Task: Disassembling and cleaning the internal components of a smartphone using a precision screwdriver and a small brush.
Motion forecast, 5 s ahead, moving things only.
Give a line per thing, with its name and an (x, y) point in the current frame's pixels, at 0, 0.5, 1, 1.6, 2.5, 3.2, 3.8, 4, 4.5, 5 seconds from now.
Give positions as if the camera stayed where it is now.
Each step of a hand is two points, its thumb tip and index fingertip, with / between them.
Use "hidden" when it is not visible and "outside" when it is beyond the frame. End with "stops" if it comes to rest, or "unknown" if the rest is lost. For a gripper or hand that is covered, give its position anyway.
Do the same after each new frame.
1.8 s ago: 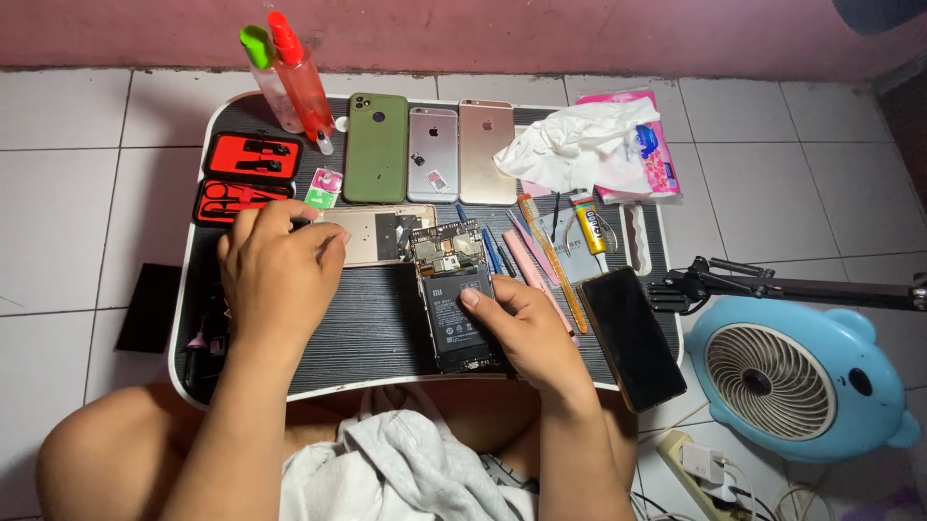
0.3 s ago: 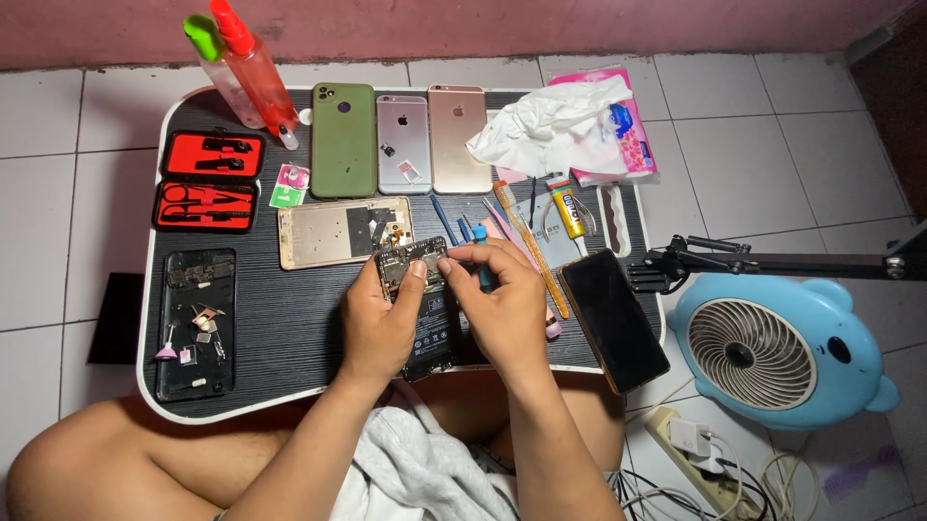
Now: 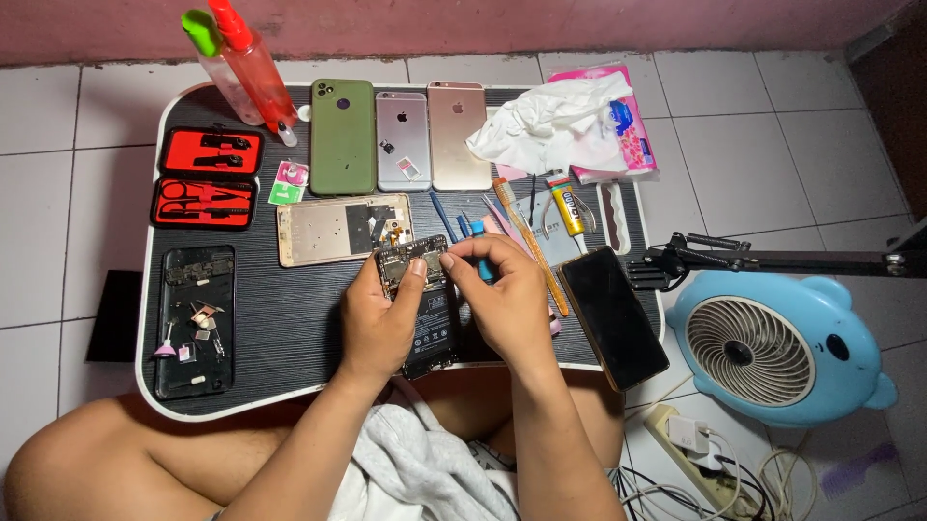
opened smartphone with exposed battery: (424, 308) (422, 308) (422, 307) (421, 309) (416, 305) (416, 310) (402, 320) (372, 323) (318, 338) (336, 344)
phone motherboard: (413, 265) (412, 264) (411, 264) (410, 265) (399, 263) (399, 265) (395, 277) (360, 279) (297, 295) (316, 300)
teal precision screwdriver: (484, 260) (484, 260) (484, 260) (484, 260) (516, 269) (473, 285) (336, 179) (272, 175) (286, 203) (334, 486)
light grey cloth: (420, 465) (420, 465) (420, 465) (420, 465) (420, 465) (420, 465) (420, 465) (420, 465) (420, 465) (376, 504)
left hand: (418, 262)/(423, 274) (420, 259)/(423, 275) (418, 261)/(423, 275) (418, 263)/(421, 278) (405, 257)/(410, 269) (406, 263)/(408, 274) (398, 276)/(400, 297) (363, 275)/(373, 299) (295, 290)/(305, 308) (309, 307)/(324, 308)
right hand: (444, 263)/(450, 256) (443, 261)/(449, 254) (445, 261)/(447, 254) (444, 260)/(446, 253) (498, 271)/(514, 240) (473, 286)/(473, 285) (387, 202)/(392, 196) (339, 205)/(339, 194) (382, 237)/(363, 227) outside/(366, 482)

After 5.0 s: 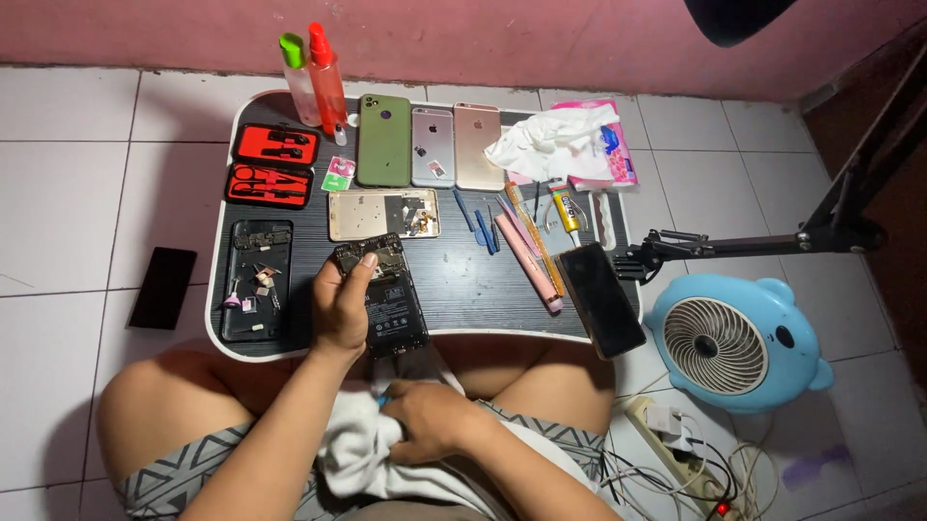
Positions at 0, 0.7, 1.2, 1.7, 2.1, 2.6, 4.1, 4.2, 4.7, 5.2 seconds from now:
opened smartphone with exposed battery: (384, 295) (393, 289) (392, 272) (394, 273) (392, 274) (394, 276) (405, 270) stops
phone motherboard: (371, 259) (383, 251) (385, 232) (388, 234) (387, 236) (389, 238) (405, 234) stops
teal precision screwdriver: (384, 399) (454, 347) (449, 233) (498, 223) stops
blue plastic pry tool: (485, 232) (485, 232) (485, 232) (485, 232) (477, 217) (458, 276) (451, 233) stops
light grey cloth: (398, 446) (413, 421) stops
left hand: (366, 263)/(376, 266) (379, 253)/(389, 255) (345, 228)/(383, 198) (349, 227)/(389, 206) (349, 229)/(392, 207) (351, 227)/(395, 206) (372, 223)/(416, 208) stops
right hand: (395, 453)/(392, 423) (476, 384)/(436, 364) (456, 255)/(445, 255) (493, 223)/(494, 221) (484, 222)/(491, 221) (447, 278)/(448, 274) (453, 233)/(450, 227) stops

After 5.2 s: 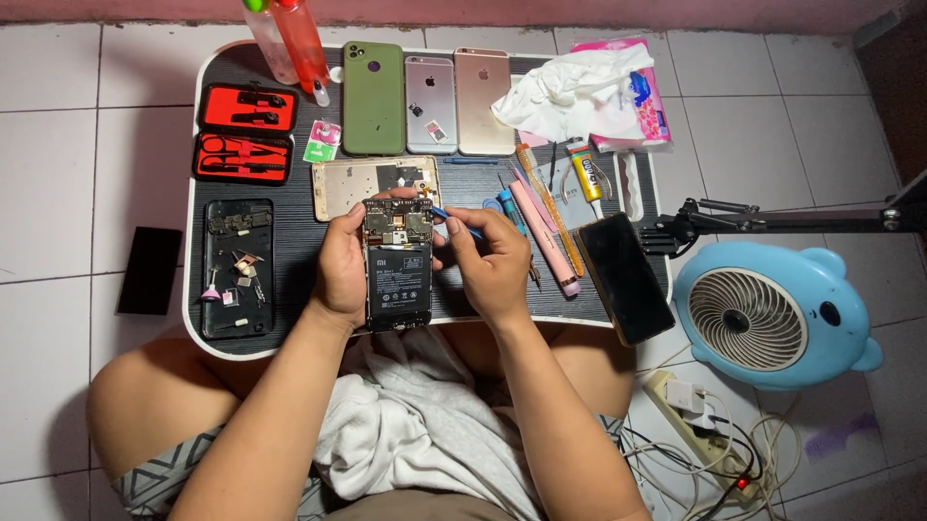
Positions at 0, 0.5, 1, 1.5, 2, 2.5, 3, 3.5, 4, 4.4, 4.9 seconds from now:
phone motherboard: (398, 221) (396, 222) (396, 220) (396, 217) (408, 206) (397, 214) (384, 208) (385, 210) (379, 205) (390, 206) (395, 202)
blue plastic pry tool: (453, 221) (446, 220) (452, 200) (434, 198) (470, 223) (464, 224) (480, 247) (462, 239) (462, 239) hidden hidden
lilac tweezers: (532, 197) (532, 197) (532, 197) (532, 197) (532, 197) (532, 197) (532, 197) (516, 167) (481, 182) (429, 223) (432, 222)
left hand: (357, 205)/(415, 189) (357, 205)/(415, 188) (356, 202)/(409, 187) (356, 201)/(406, 185) (353, 193)/(401, 189) (401, 215)/(405, 185) (387, 205)/(396, 193) (390, 212)/(393, 183) (385, 203)/(387, 185) (395, 207)/(395, 191) (403, 208)/(396, 194)
right hand: (451, 222)/(446, 213) (450, 222)/(443, 212) (474, 216)/(453, 201) (430, 219)/(430, 208) (447, 210)/(447, 207) (439, 209)/(437, 203) (464, 241)/(476, 229) (517, 174)/(525, 175) (501, 187)/(493, 191) (446, 227)/(441, 218) (450, 221)/(438, 219)

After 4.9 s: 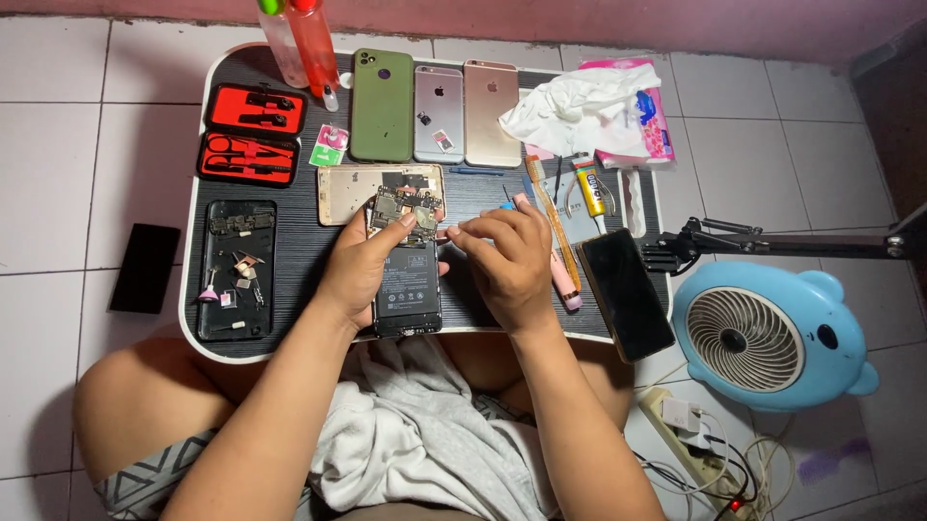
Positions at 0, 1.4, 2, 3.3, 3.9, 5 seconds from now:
lilac tweezers: (446, 236) (445, 236) (445, 237) (446, 231) (443, 234) (430, 248)
left hand: (412, 219)/(406, 204) (419, 216)/(408, 200) (420, 216)/(411, 200) (414, 215)/(406, 201) (414, 217)/(407, 201) (407, 215)/(390, 194)
right hand: (459, 233)/(448, 231) (458, 233)/(449, 231) (460, 233)/(447, 231) (469, 230)/(448, 224) (463, 234)/(445, 229) (435, 261)/(437, 256)

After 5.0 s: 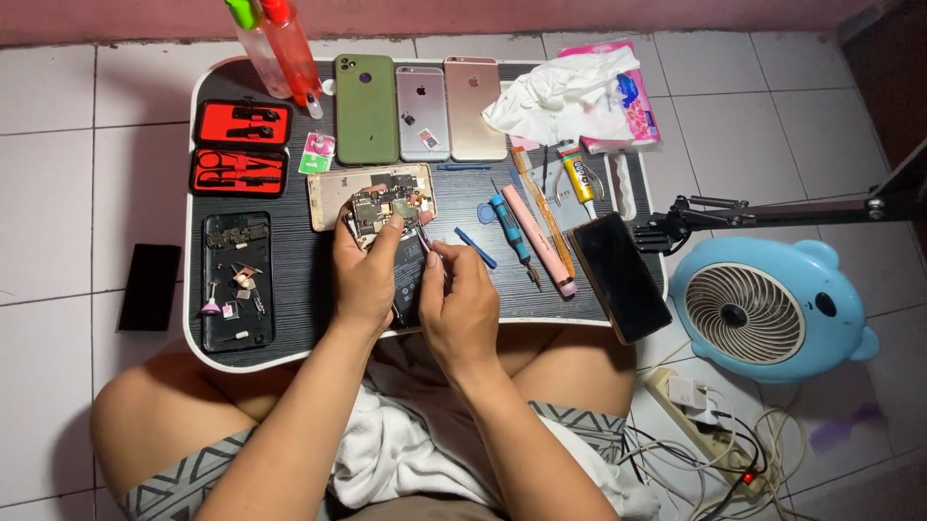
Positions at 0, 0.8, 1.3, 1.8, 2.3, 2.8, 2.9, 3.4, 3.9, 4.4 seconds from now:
phone motherboard: (385, 211) (382, 212) (381, 214) (381, 213) (411, 211) (407, 213) (407, 212) (406, 211) (401, 209) (399, 209)
lilac tweezers: (427, 245) (434, 247) (422, 243) (430, 245) (449, 235) stops
left hand: (403, 214)/(385, 195) (390, 220)/(368, 197) (394, 223)/(373, 196) (400, 221)/(375, 197) (419, 224)/(410, 210) (418, 220)/(412, 201) (420, 219)/(414, 202) (420, 219)/(412, 204) (414, 220)/(402, 202) (409, 220)/(397, 202)
right hand: (433, 257)/(435, 252) (435, 254)/(439, 250) (418, 263)/(431, 259) (428, 264)/(439, 251) (460, 229)/(458, 232) (470, 227)/(460, 226) (469, 227)/(459, 226) (463, 229)/(454, 228) (466, 225)/(455, 227) (464, 235)/(455, 232)

